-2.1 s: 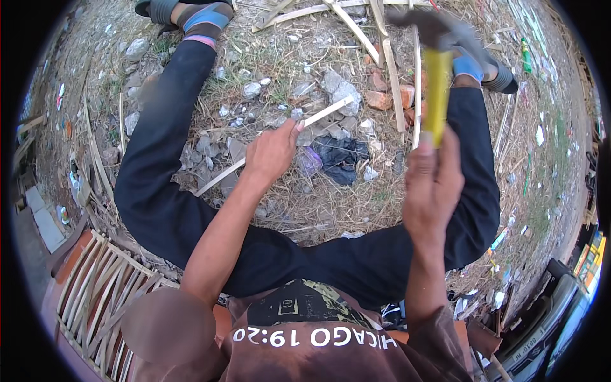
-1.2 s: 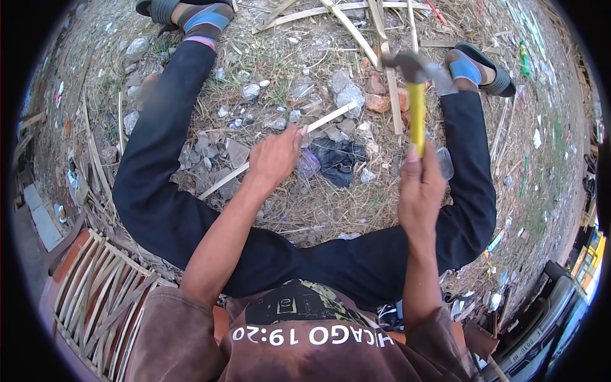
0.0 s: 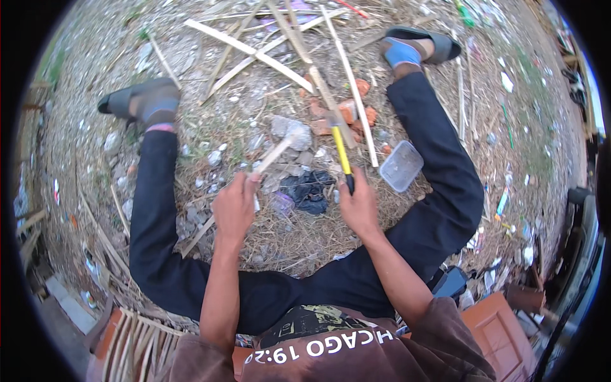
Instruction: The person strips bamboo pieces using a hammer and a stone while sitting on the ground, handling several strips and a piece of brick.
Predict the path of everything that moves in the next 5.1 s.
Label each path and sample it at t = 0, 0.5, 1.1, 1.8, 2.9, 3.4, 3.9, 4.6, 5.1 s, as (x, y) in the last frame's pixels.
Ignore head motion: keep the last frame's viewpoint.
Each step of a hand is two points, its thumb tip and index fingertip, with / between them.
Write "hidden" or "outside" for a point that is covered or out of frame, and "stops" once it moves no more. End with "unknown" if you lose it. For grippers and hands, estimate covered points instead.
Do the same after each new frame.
claw hammer with yellow and black handle: (343, 158) (316, 173) (316, 173) (316, 173) hidden hidden hidden hidden hidden
pale bamboo strip: (243, 188) (215, 184) (213, 179) (199, 172) (154, 166) (151, 162) (153, 162) (149, 160) (156, 157)
clear plastic container: (401, 166) (401, 166) (417, 123) (456, 152) stops
left hand: (252, 176)/(244, 187) (227, 173)/(219, 182) (224, 170)/(217, 179) (202, 170)/(199, 169) (156, 151)/(146, 137) (154, 148)/(143, 124) stops
right hand: (340, 182)/(348, 166) (343, 177)/(348, 155) (405, 136)/(425, 90) (448, 125)/(462, 113) (431, 246)/(454, 234) (417, 291)/(445, 298) stops

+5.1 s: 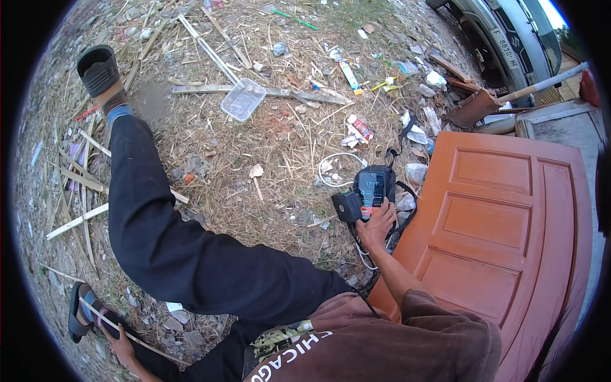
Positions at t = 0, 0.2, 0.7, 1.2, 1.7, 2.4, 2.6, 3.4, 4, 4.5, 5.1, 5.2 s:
pale bamboo strip: (124, 332) (123, 336) (123, 334) (126, 339) (127, 344) stops
left hand: (116, 332)/(98, 327) (116, 330)/(98, 328) (120, 328)/(100, 329) (124, 336)/(100, 334) (121, 338)/(99, 337) stops
right hand: (353, 212)/(381, 195) (374, 206)/(393, 193) (147, 294)/(132, 275) (164, 278)/(155, 257) (301, 156)/(302, 152) (297, 155)/(299, 152) (296, 157)/(299, 154) (304, 148)/(308, 140) (281, 227)/(274, 202) (301, 222)/(297, 208) (260, 186)/(256, 171) (244, 186)/(235, 168)

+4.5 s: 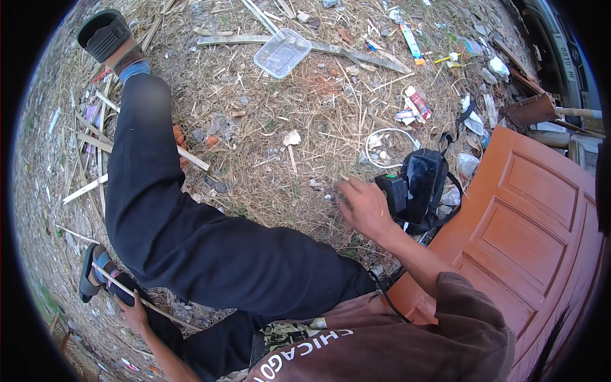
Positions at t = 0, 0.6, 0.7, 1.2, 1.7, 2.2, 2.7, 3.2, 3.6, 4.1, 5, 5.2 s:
long weathered grey wooden slat: (311, 46) (311, 46) (311, 46) (311, 46) (311, 46) (311, 46) (311, 46) (311, 46) (311, 46) (309, 47) (308, 26) (308, 26)
right hand: (341, 203)/(339, 187) (301, 158)/(298, 141) (282, 155)/(274, 134) (284, 138)/(281, 126) (294, 125)/(298, 120) (278, 127)/(286, 103) (265, 143)/(265, 128) (242, 135)/(243, 110) (266, 134)/(270, 121) (361, 75)/(369, 56) (372, 79)/(372, 63) (387, 101)/(387, 85)

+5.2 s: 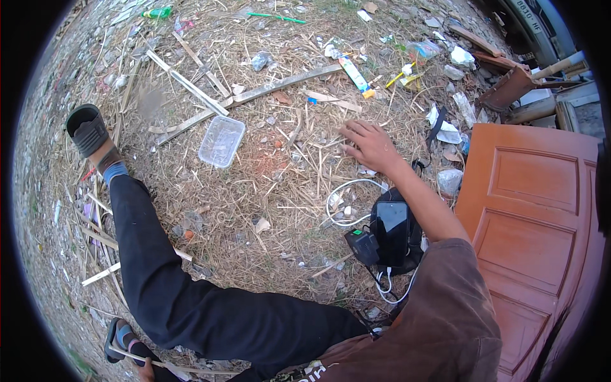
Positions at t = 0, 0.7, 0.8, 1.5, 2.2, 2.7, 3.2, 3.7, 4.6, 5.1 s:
pale bamboo strip: hidden hidden hidden hidden hidden (115, 319) (129, 348) (151, 361) (155, 360) (162, 354)
small metal nail: hidden hidden hidden hidden hidden hidden hidden hidden (293, 92) (293, 80)
right hand: (345, 148)/(342, 130) (372, 153)/(369, 131) (374, 155)/(370, 133) (379, 157)/(371, 137) (381, 157)/(376, 139) (382, 159)/(376, 141) (364, 137)/(362, 123) (274, 126)/(269, 119) (292, 106)/(296, 100) (286, 94)/(286, 84)

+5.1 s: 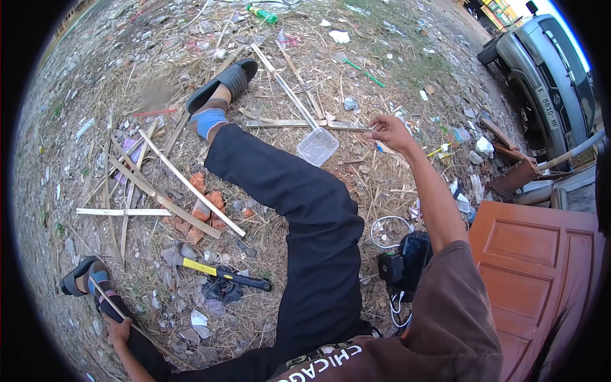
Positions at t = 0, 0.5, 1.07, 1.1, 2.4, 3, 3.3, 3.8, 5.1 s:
claw hammer with yellow and black handle: (218, 272) (218, 272) (218, 272) (218, 272) (218, 272) (218, 272) (218, 272) (210, 267) (223, 251)
pale bamboo strip: (129, 323) (143, 305) (162, 313) stops
small metal nail: (372, 127) (384, 121) (396, 115) (393, 114) (196, 275) (189, 285) (172, 286) (173, 269) (175, 262)
left hand: (125, 326)/(97, 313) (151, 310)/(137, 292) (181, 292)/(171, 281) (185, 290)/(176, 279) (195, 280)/(190, 276) (191, 283)/(186, 281) (174, 283)/(171, 282) (172, 276)/(169, 268) (176, 265)/(174, 263)
right hand: (364, 136)/(366, 129) (381, 128)/(389, 130) (386, 134)/(389, 134) (384, 131)/(388, 131) (197, 277)/(206, 276) (194, 245)/(205, 248) (294, 131)/(304, 109) (196, 278)/(191, 259) (216, 261)/(216, 248)

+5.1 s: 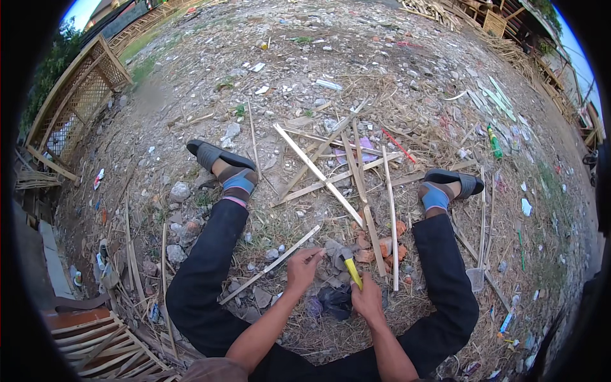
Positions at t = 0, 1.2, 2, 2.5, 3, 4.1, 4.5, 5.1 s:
claw hammer with yellow and black handle: (358, 281) (358, 282) (362, 277) (361, 274) (362, 274) (366, 274) stops
small metal nail: (323, 251) (336, 255) stops
left hand: (322, 254)/(321, 250) (332, 264)/(333, 256) stops

